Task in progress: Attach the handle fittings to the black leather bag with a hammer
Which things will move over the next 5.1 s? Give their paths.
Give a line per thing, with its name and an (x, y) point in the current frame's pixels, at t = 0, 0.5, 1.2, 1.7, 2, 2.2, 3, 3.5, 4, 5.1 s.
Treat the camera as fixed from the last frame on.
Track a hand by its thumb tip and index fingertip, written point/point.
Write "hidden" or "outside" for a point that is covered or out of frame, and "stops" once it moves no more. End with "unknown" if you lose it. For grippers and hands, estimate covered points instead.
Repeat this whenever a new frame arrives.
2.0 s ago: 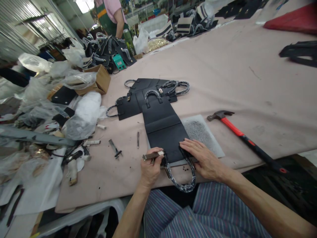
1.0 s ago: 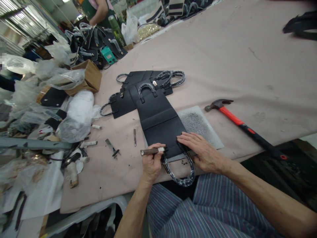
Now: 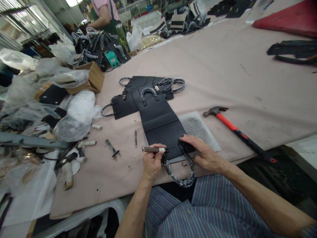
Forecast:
black leather bag with wrapped handles: (160, 125) (161, 125) (164, 129) (164, 130) (163, 129) (163, 127) stops
metal punch with white tape: (154, 149) (152, 149) (153, 150) (150, 146) (150, 143) (150, 142) (151, 151) (150, 154) (151, 155) (156, 158)
left hand: (162, 150)/(163, 148) (161, 149)/(161, 147) (162, 151)/(160, 149) (160, 146)/(158, 146) (161, 143)/(158, 144) (160, 143)/(157, 143) (163, 152)/(160, 150) (161, 154)/(159, 151) (162, 155)/(160, 152) (164, 157)/(165, 154)
right hand: (198, 157)/(181, 140) (198, 159)/(182, 140) (202, 170)/(196, 165) (184, 170)/(180, 162) (171, 160)/(167, 161) (171, 159)/(169, 168) (173, 156)/(170, 168) (172, 157)/(169, 169) stops

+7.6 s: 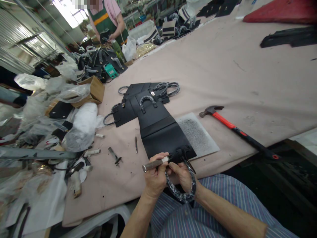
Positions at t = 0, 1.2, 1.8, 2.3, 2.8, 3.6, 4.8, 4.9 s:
metal punch with white tape: (156, 163) (156, 161) (156, 162) (158, 162) (159, 153) (153, 160) (161, 156) (161, 156)
claw hammer with red and black handle: (233, 127) (233, 127) (233, 127) (233, 127) (233, 127) (232, 129) (225, 136) (225, 135)
left hand: (164, 161)/(164, 158) (164, 159)/(164, 156) (164, 161)/(165, 158) (164, 159)/(165, 156) (165, 154)/(167, 152) (161, 159)/(161, 156) (164, 158)/(167, 155) (165, 158)/(167, 155)

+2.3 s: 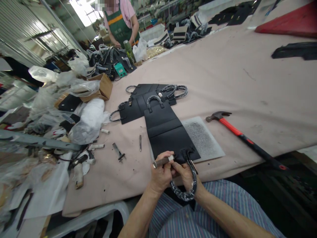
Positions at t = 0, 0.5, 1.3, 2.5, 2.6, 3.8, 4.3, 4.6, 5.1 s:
metal punch with white tape: (163, 161) (164, 152) (158, 158) (166, 155) (166, 155) (170, 151) (170, 154) (170, 151) (168, 151)
claw hammer with red and black handle: (239, 135) (239, 135) (240, 135) (233, 141) (233, 141) (213, 160) (224, 169) (233, 140) (241, 136)
right hand: (171, 160)/(170, 172) (181, 174)/(185, 185) (242, 145)/(245, 141) (232, 145)/(230, 147) (231, 143)/(229, 147) (226, 170)/(234, 175) (228, 173)/(241, 180) (232, 147)/(240, 157) (213, 143)/(209, 136)

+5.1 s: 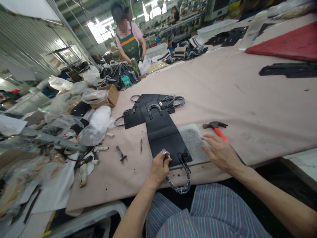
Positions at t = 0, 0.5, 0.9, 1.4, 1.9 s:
metal punch with white tape: (165, 153) (162, 156) (153, 153) (162, 155) (163, 156)
left hand: (168, 158)/(170, 156) (168, 159)/(170, 157) (160, 154)/(161, 154) (168, 157)/(169, 154) (169, 157)/(171, 154)
right hand: (204, 146)/(201, 141) (180, 162)/(177, 149) stops

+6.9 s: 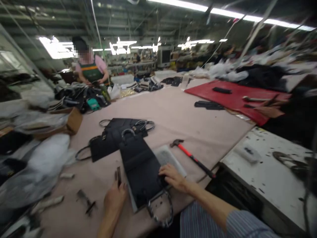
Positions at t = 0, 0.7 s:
metal punch with white tape: (119, 177) (121, 186)
left hand: (126, 177)/(125, 178) (140, 204)/(144, 196)

